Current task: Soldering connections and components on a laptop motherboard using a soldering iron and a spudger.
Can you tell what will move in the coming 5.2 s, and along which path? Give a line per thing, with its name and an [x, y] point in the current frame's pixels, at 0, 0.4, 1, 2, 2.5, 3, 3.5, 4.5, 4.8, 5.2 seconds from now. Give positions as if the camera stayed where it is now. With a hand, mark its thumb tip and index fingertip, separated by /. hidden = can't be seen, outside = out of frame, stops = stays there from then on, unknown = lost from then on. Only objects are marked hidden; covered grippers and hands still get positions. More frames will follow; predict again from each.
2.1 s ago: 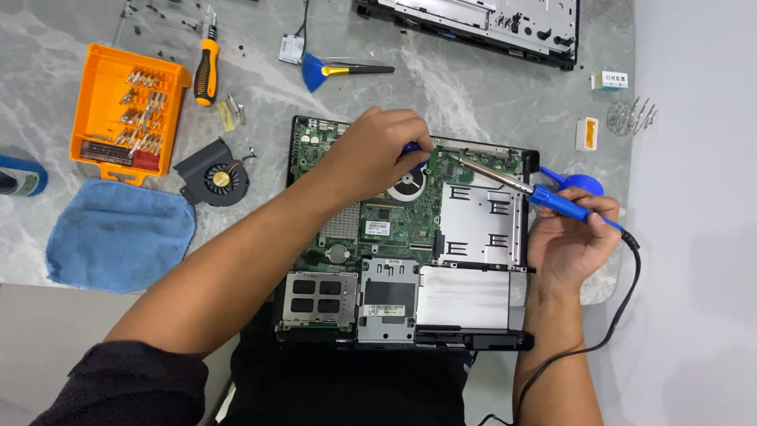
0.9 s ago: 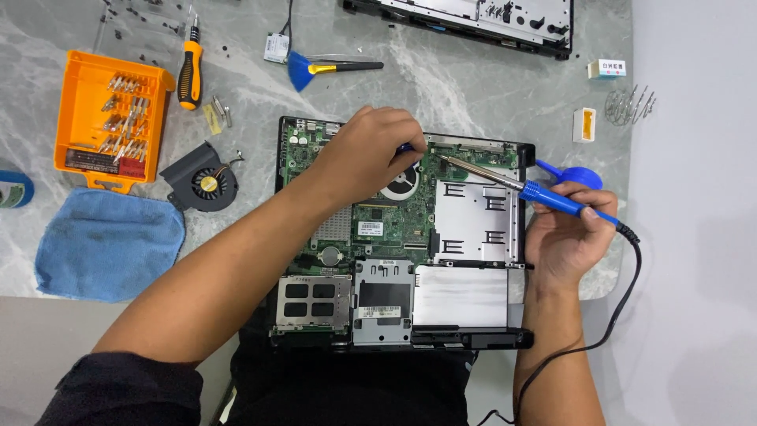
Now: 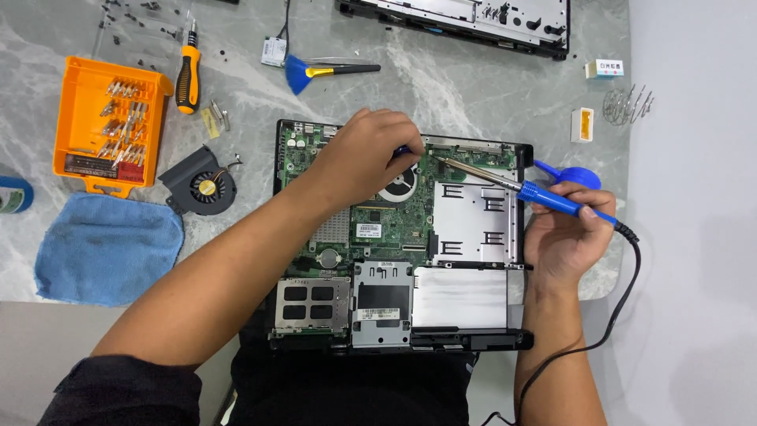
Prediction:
blue-handled soldering iron: [529, 191] [529, 192] [527, 191] [526, 191] [527, 192] [534, 192] [547, 193] stops
small blue solder wire spool: [400, 151] [400, 151] [401, 152] [401, 152] [400, 152] [401, 152] [404, 156] [412, 161] stops
left hand: [413, 159]/[416, 159] [414, 158]/[416, 158] [414, 157]/[417, 156] [413, 157]/[418, 155] [412, 158]/[417, 154] [412, 158]/[418, 155] [417, 160]/[426, 159] [420, 164]/[438, 150] [422, 165]/[444, 142] [419, 163]/[441, 137]
right hand: [590, 208]/[580, 202] [589, 207]/[580, 203] [586, 207]/[579, 202] [590, 208]/[580, 204] [588, 206]/[581, 203] [597, 208]/[586, 205] [610, 212]/[598, 209] stops

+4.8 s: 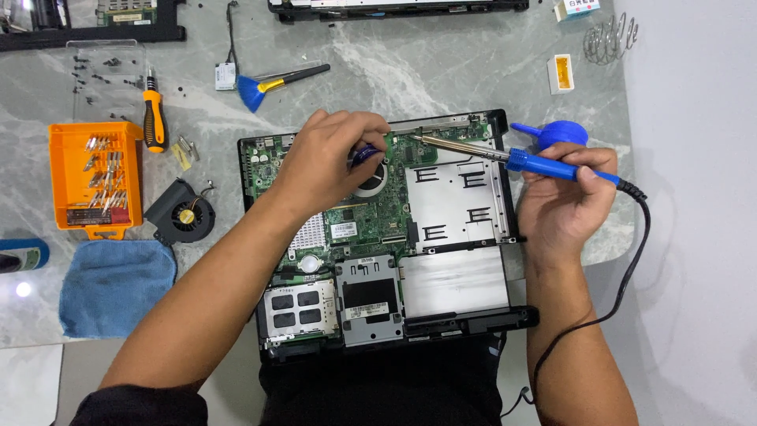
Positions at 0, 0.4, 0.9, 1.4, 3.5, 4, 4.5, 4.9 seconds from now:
blue-handled soldering iron: [517, 160] [517, 160] [541, 142] [559, 128] hidden [572, 190] [563, 200] [580, 202]
small blue solder wire spool: [363, 154] [360, 154] [296, 140] [226, 274] [200, 299] [218, 309] [252, 300] [250, 285]
left hand: [377, 157]/[387, 130] [373, 155]/[383, 126] [306, 119]/[268, 89] [213, 264]/[191, 258] [193, 287]/[185, 272] [233, 296]/[216, 282] [266, 287]/[249, 280] [269, 275]/[251, 266]
right hand: [589, 168]/[578, 165] [589, 168]/[577, 165] [614, 159]/[593, 158] [624, 160]/[605, 149] unknown

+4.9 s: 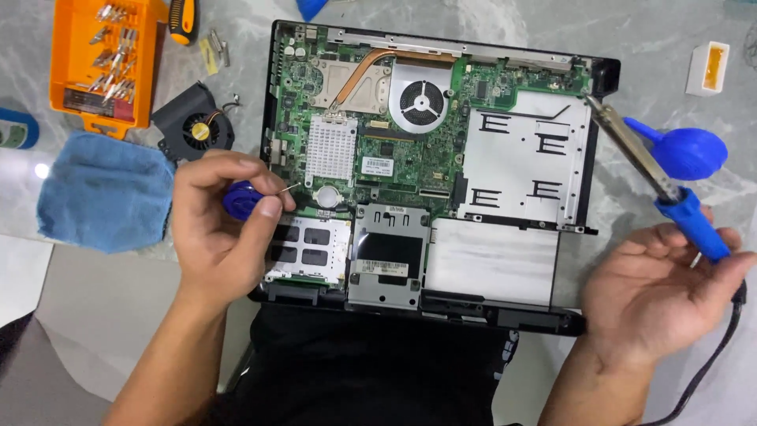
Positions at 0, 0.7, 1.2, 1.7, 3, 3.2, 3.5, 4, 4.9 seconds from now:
blue-handled soldering iron: [679, 206] [669, 224] [691, 230] [709, 273] [636, 290] [656, 291] [678, 321] [648, 374] [515, 316]
small blue solder wire spool: [245, 200] [285, 50] [195, 0] [213, 31] [269, 57] [280, 55] [286, 25] [255, 38] [244, 19]
open laptop base with green motherboard: [426, 175] [426, 175] [426, 175] [426, 175] [417, 179] [418, 177] [411, 181] [414, 182] [414, 189]
left hand: [272, 195]/[251, 176] [325, 67]/outside [234, 4]/outside [244, 46]/[247, 52] [301, 56]/[303, 17] [314, 54]/[317, 20] [321, 24]/outside [291, 58]/[293, 32] [281, 43]/[276, 25]
right hand: [740, 259]/[728, 237] [748, 267]/[715, 250] [716, 269]/[706, 270] [740, 331]/[728, 323] [685, 401]/[671, 348] [705, 396]/[686, 353] outside/[700, 393] outside [492, 419]/[516, 379]

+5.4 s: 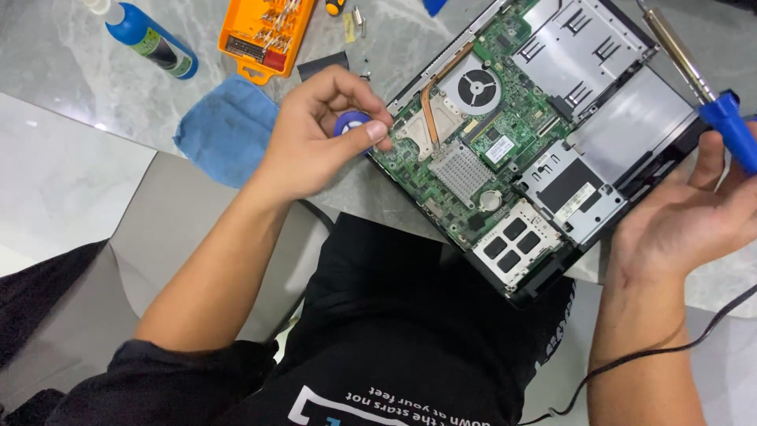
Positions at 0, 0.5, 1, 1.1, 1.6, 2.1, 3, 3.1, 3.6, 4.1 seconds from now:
blue-handled soldering iron: [719, 112] [659, 51] [657, 67] [676, 65] [672, 61] [665, 51] [662, 72] [663, 74] [712, 82] [676, 57]
small blue solder wire spool: [354, 128] [332, 203] [332, 197] [343, 194] [346, 191] [358, 190] [371, 193] [372, 194] [392, 202] [409, 196]
open laptop base with green motherboard: [529, 135] [508, 121] [506, 118] [514, 117] [514, 125] [506, 117] [500, 122] stops
left hand: [385, 126]/[375, 110] [341, 185]/[324, 175] [344, 181]/[328, 174] [356, 179]/[338, 172] [357, 171]/[336, 171] [377, 170]/[362, 169] [384, 170]/[368, 174] [386, 170]/[369, 174] [410, 178]/[379, 179] [427, 174]/[404, 172]
right hand: outside [747, 85]/[725, 62] [701, 103]/[692, 90] [708, 99]/[706, 79] outside/[728, 80] [756, 86]/[718, 71] [741, 106]/[715, 88] [746, 109]/[719, 94] outside outside/[726, 64]

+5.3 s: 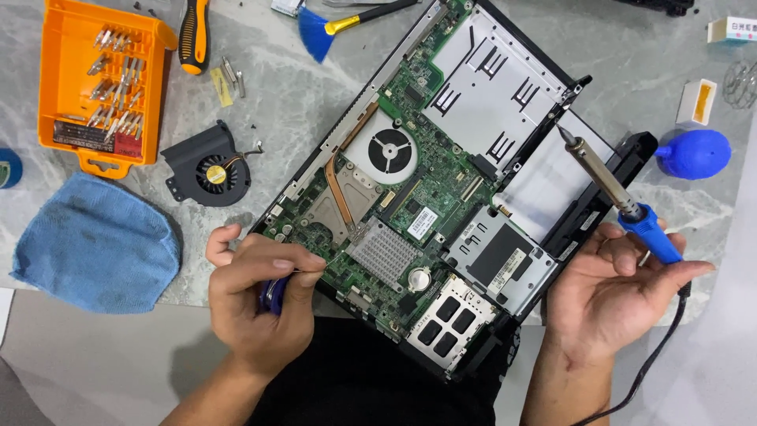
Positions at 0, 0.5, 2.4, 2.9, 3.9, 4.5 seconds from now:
blue-handled soldering iron: [639, 220] [637, 220] hidden [658, 173] [622, 176] [690, 165]
small blue solder wire spool: [276, 293] [275, 295] [376, 122] [373, 124] [378, 130] [302, 46]
left hand: [309, 263]/[281, 276] [308, 266]/[280, 279] [404, 132]/[409, 110] [404, 133]/[398, 131] [403, 140]/[401, 136] [348, 30]/[343, 29]

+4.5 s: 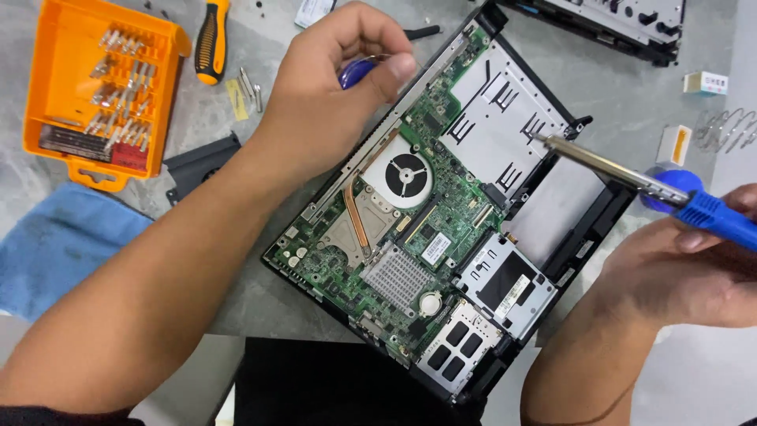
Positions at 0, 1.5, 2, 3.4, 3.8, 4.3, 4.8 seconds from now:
blue-handled soldering iron: [699, 208] [622, 266] [631, 277] [625, 276] [624, 277] [626, 279] [619, 279]
small blue solder wire spool: [360, 72] [356, 100] [383, 58] [415, 40] [417, 35] [418, 41] [422, 58]
open laptop base with green motherboard: [459, 224] [463, 239] [461, 233] [465, 232] stops
left hand: [410, 62]/[405, 60] [381, 55]/[378, 68] [430, 21]/[415, 37] [443, 60]/[436, 58] [446, 59]/[439, 55] [447, 60]/[439, 58] [458, 69]/[448, 73]
right hand: outside/[721, 236] [677, 347]/[658, 310] [667, 355]/[655, 325] [677, 355]/[657, 322] [675, 355]/[658, 323] [675, 356]/[658, 326] [669, 351]/[652, 320]

